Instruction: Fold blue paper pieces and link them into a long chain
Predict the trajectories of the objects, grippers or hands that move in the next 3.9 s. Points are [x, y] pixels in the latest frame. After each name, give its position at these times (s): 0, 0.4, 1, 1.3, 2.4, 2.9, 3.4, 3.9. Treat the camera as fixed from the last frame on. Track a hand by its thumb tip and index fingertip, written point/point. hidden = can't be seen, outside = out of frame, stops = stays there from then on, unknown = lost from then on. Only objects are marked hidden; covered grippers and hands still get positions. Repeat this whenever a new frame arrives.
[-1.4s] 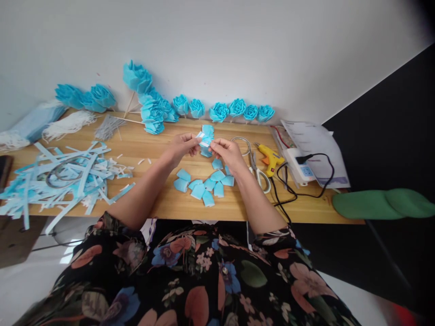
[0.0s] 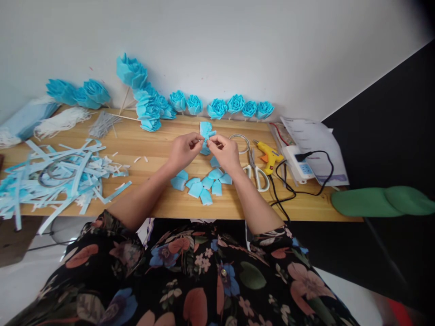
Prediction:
left hand: [202, 142]/[204, 143] [202, 136]/[201, 144] [206, 141]/[198, 146] [206, 142]/[197, 150] [204, 142]/[204, 141] [204, 143]/[205, 143] stops

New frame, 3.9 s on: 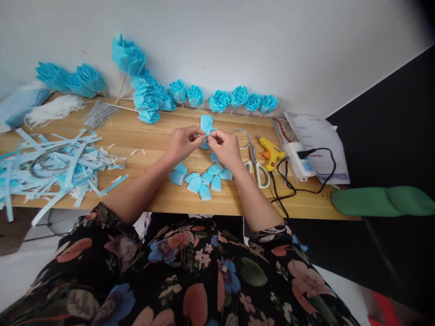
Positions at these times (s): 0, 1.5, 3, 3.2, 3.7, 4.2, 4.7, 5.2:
small white tape backing strip: hidden [177, 113] [168, 131] stops
left hand: [204, 137]/[205, 138] [170, 111]/[170, 118] [204, 135]/[197, 140] [201, 135]/[196, 139] [198, 127]/[195, 132] [204, 136]/[203, 137] stops

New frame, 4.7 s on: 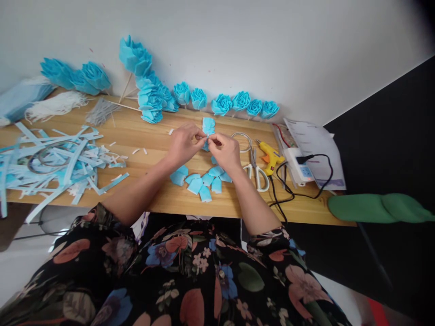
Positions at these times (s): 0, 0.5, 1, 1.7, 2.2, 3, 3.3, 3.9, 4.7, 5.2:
right hand: [209, 140]/[206, 144] [209, 141]/[206, 144] [210, 141]/[207, 145] [210, 141]/[206, 144] [209, 140]/[207, 144] [213, 135]/[210, 139] [210, 137]/[215, 145] [213, 139]/[211, 143] [209, 139]/[207, 143] [210, 138]/[205, 142]

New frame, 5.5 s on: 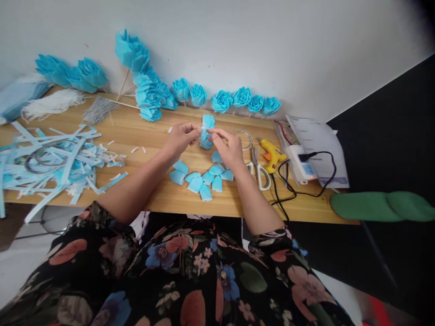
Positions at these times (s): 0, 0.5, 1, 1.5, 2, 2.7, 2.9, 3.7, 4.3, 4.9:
folded blue paper piece: [205, 132] [210, 133] [209, 135] [205, 135] [205, 134] [206, 135] [205, 135] [205, 136] [206, 132] [120, 34]
small white tape backing strip: hidden hidden hidden hidden hidden hidden hidden hidden [212, 132] [185, 128]
left hand: [203, 132]/[199, 136] [207, 135]/[202, 140] [204, 136]/[201, 139] [205, 135]/[200, 138] [205, 136]/[202, 137] [208, 137]/[203, 138] [207, 137]/[202, 138] [205, 136]/[203, 138] [203, 132]/[200, 134] [108, 44]/[109, 66]
right hand: [213, 134]/[207, 133] [208, 134]/[209, 120] [213, 135]/[209, 120] [209, 136]/[207, 141] [209, 136]/[205, 141] [210, 136]/[206, 142] [209, 137]/[206, 142] [209, 135]/[206, 141] [216, 132]/[212, 135] [188, 128]/[187, 134]

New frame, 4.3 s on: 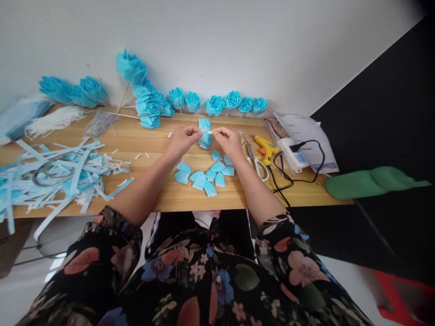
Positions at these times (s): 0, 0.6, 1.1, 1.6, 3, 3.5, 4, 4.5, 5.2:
folded blue paper piece: [205, 133] [132, 53] [56, 60] hidden [234, 107] [229, 110] [228, 111] [225, 114] [208, 133]
chain of linked blue paper pieces: [205, 134] [205, 134] [205, 134] [205, 134] [205, 134] [205, 134] [205, 134] [205, 134] [200, 123]
small white tape backing strip: [210, 132] [185, 131] hidden hidden hidden hidden hidden hidden hidden
left hand: [202, 133]/[200, 135] [121, 62]/[123, 80] [40, 69]/[46, 92] unknown
right hand: [214, 132]/[210, 136] [188, 131]/[187, 137] [141, 164]/[142, 149] [113, 162]/[118, 159] [236, 107]/[237, 113] [232, 109]/[232, 113] [231, 111]/[232, 115] [228, 111]/[227, 117] [213, 130]/[212, 127]

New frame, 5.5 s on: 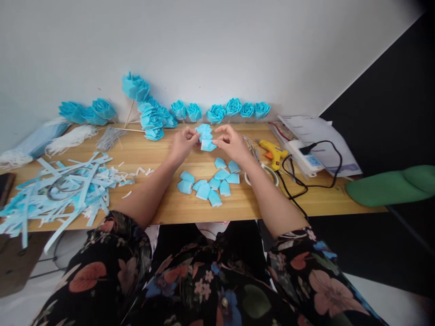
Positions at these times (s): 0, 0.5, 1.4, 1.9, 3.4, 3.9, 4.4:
folded blue paper piece: [208, 144] [208, 139] [209, 139] [211, 139] [198, 120] [200, 118] [199, 116]
chain of linked blue paper pieces: [204, 133] [206, 135] [209, 141] [210, 142] [204, 138] [203, 136] [205, 131]
left hand: [199, 134]/[195, 136] [202, 136]/[198, 139] [207, 137]/[203, 134] [207, 142]/[206, 132] [195, 123]/[192, 116] [193, 124]/[192, 117] [191, 118]/[191, 112]
right hand: [212, 141]/[214, 133] [212, 142]/[215, 136] [214, 141]/[214, 136] [209, 140]/[212, 128] [209, 151]/[207, 133] [209, 150]/[207, 133] [209, 144]/[213, 121]

